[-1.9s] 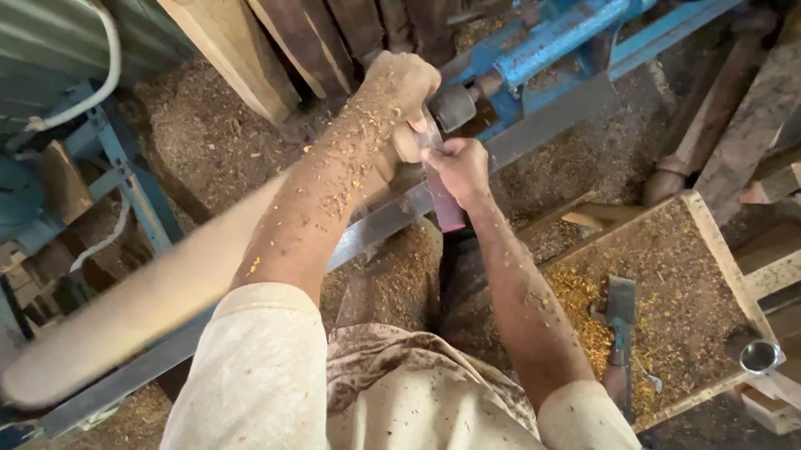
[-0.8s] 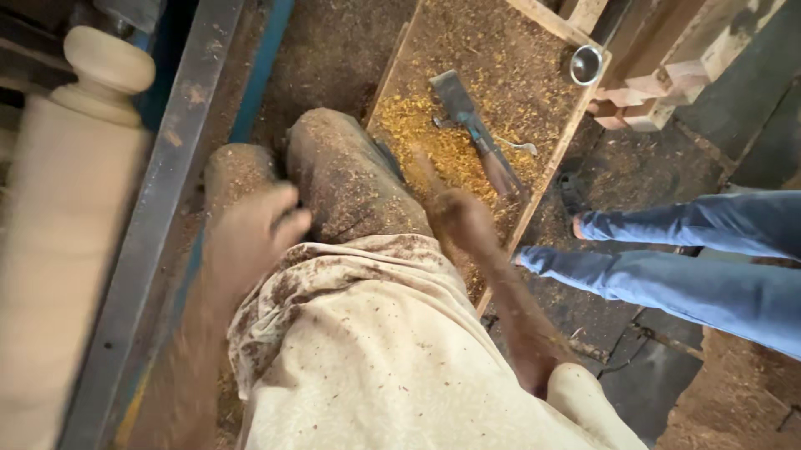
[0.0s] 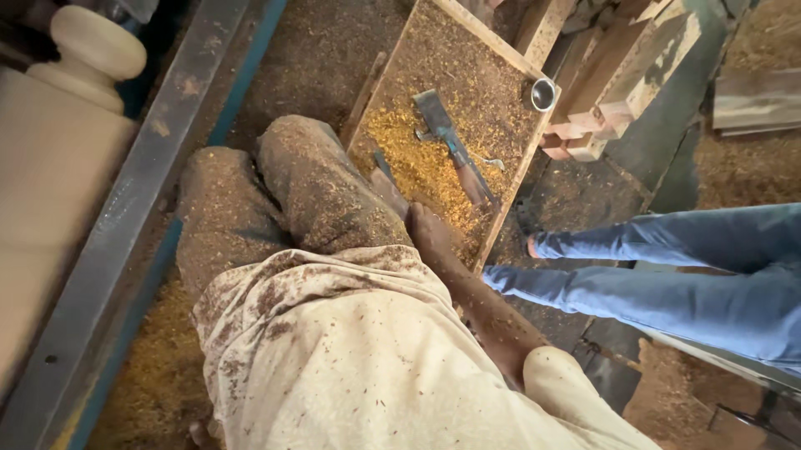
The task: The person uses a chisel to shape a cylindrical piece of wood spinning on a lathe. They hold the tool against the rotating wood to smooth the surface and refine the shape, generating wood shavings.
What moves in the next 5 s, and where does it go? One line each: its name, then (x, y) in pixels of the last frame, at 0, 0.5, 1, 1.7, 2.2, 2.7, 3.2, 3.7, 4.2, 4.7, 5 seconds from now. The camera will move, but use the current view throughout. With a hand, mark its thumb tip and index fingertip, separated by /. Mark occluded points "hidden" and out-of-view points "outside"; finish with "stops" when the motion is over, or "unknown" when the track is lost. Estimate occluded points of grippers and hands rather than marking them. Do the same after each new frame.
red and grey flat tool pair: (400, 206) (446, 137) (451, 161) hidden hidden (436, 194) (429, 228) (404, 294) (415, 299) (397, 310) (369, 403)
wide chisel with wooden handle: (453, 146) (453, 146) (458, 151) (436, 172) (437, 172) (445, 164) (434, 183) (425, 268) (429, 267) (402, 277) (362, 372)
left hand: (226, 384)/(221, 392) (217, 387)/(219, 403) (206, 370)/(214, 386) outside outside outside outside outside outside outside outside
right hand: (407, 215)/(411, 214) (444, 158)/(458, 140) (449, 180)/(458, 175) (447, 172)/(444, 175) (424, 200)/(445, 181) (434, 204)/(451, 177) (429, 222)/(443, 192) (398, 295)/(415, 275) (411, 279)/(423, 267) (408, 292)/(416, 269) (382, 376)/(388, 349)

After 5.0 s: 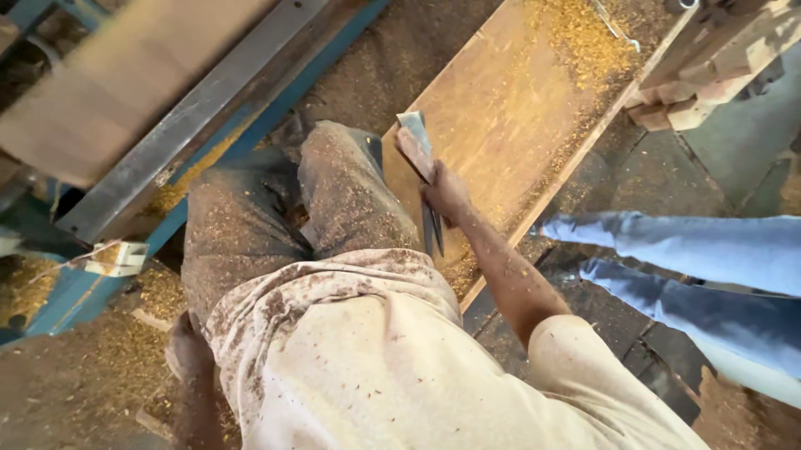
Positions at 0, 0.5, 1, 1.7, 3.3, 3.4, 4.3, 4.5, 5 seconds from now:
red and grey flat tool pair: (425, 169) (485, 129) (471, 147) stops
wide chisel with wooden handle: (423, 153) (472, 98) (491, 121) stops
long dark flat steel chisel: (428, 215) (428, 215) (450, 161) (304, 100) (296, 159) (291, 160) (276, 159) stops
left hand: (192, 308)/(196, 311) (152, 332)/(158, 333) (216, 185)/(216, 180) (316, 124)/(323, 120) (203, 294)/(230, 292) (106, 305)/(140, 269) (232, 128)/(233, 97) (229, 127)/(230, 94) (228, 124)/(227, 92)
right hand: (424, 186)/(436, 169) (455, 136)/(468, 94) (450, 179)/(449, 185) (331, 150)/(343, 102) (304, 165)/(302, 172) (301, 168)/(295, 172) (290, 180)/(282, 158) stops

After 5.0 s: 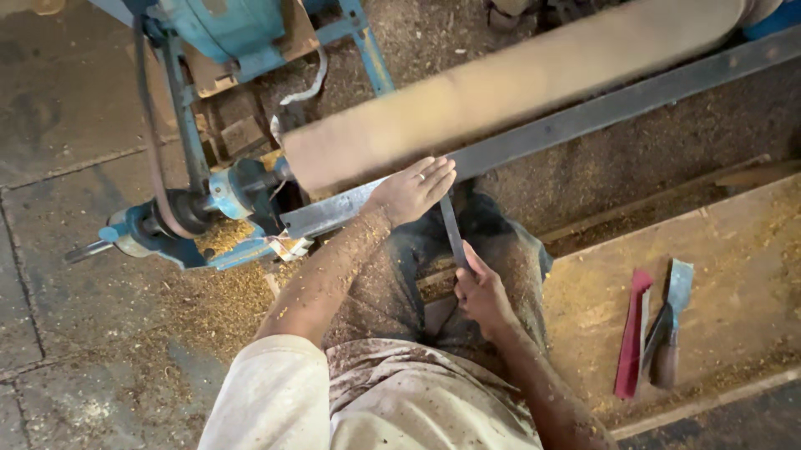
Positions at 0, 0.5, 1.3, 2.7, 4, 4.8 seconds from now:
long dark flat steel chisel: (454, 240) (459, 238) (454, 237) (439, 246) (456, 238) (438, 243)
right hand: (457, 274)/(460, 244) (467, 273)/(466, 242) (462, 272)/(461, 241) (439, 276)/(443, 246) (464, 265)/(461, 237) (437, 272)/(443, 244)

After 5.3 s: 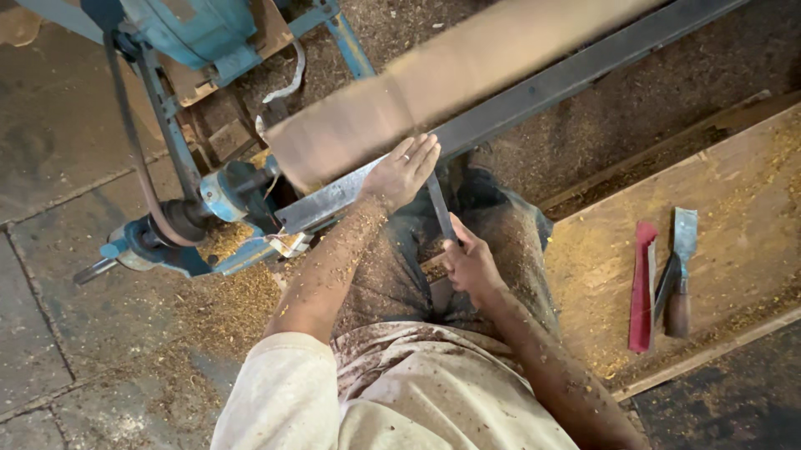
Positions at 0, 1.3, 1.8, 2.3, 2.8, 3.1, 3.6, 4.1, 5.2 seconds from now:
long dark flat steel chisel: (443, 215) (444, 213) (452, 210) (461, 207) (445, 215) (444, 214) (460, 206) (400, 261) (434, 222)
left hand: (422, 172)/(434, 146) (421, 172)/(430, 144) (424, 169)/(433, 141) (424, 168)/(431, 141) (425, 171)/(432, 143) (429, 169)/(434, 142) (423, 166)/(433, 139) (368, 259)/(354, 228) (410, 186)/(424, 162)
right hand: (446, 245)/(446, 215) (446, 241)/(447, 212) (456, 239)/(452, 206) (472, 234)/(464, 205) (446, 240)/(447, 211) (444, 241)/(444, 209) (469, 231)/(464, 202) (419, 272)/(406, 245) (441, 254)/(440, 224)

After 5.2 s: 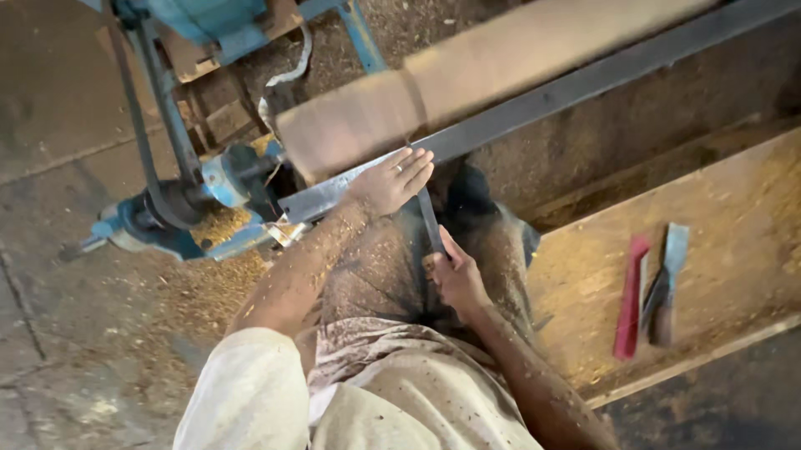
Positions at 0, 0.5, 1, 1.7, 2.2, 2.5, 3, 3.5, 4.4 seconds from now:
long dark flat steel chisel: (432, 228) (418, 231) (418, 229) (412, 234) (404, 238) (401, 237) (397, 238) (402, 229) (391, 235)
left hand: (411, 189)/(427, 166) (396, 188)/(408, 166) (397, 188)/(411, 162) (385, 188)/(400, 162) (372, 195)/(388, 165) (369, 194)/(382, 167) (360, 195)/(371, 166) (358, 193)/(365, 163) (356, 195)/(364, 164)
right hand: (436, 259)/(437, 230) (423, 260)/(423, 230) (422, 262)/(423, 231) (416, 265)/(417, 233) (410, 269)/(411, 237) (407, 270)/(409, 239) (406, 268)/(404, 236) (413, 251)/(408, 221) (403, 265)/(402, 233)

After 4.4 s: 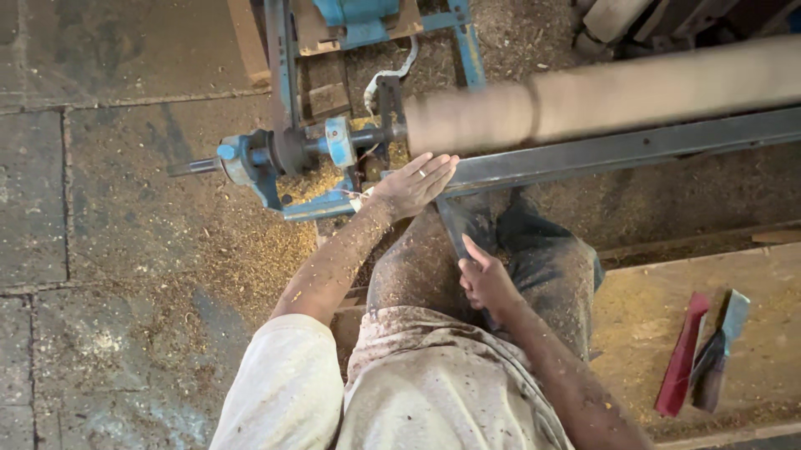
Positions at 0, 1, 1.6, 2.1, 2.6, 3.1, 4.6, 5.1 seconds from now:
long dark flat steel chisel: (456, 235) (451, 238) (469, 231) (448, 241) (462, 234) (455, 235) (436, 238) (447, 241)
right hand: (461, 266)/(461, 238) (451, 268)/(457, 242) (477, 251)/(470, 223) (445, 268)/(452, 241) (465, 261)/(464, 233) (462, 260)/(460, 235) (433, 268)/(437, 240) (445, 272)/(449, 243)

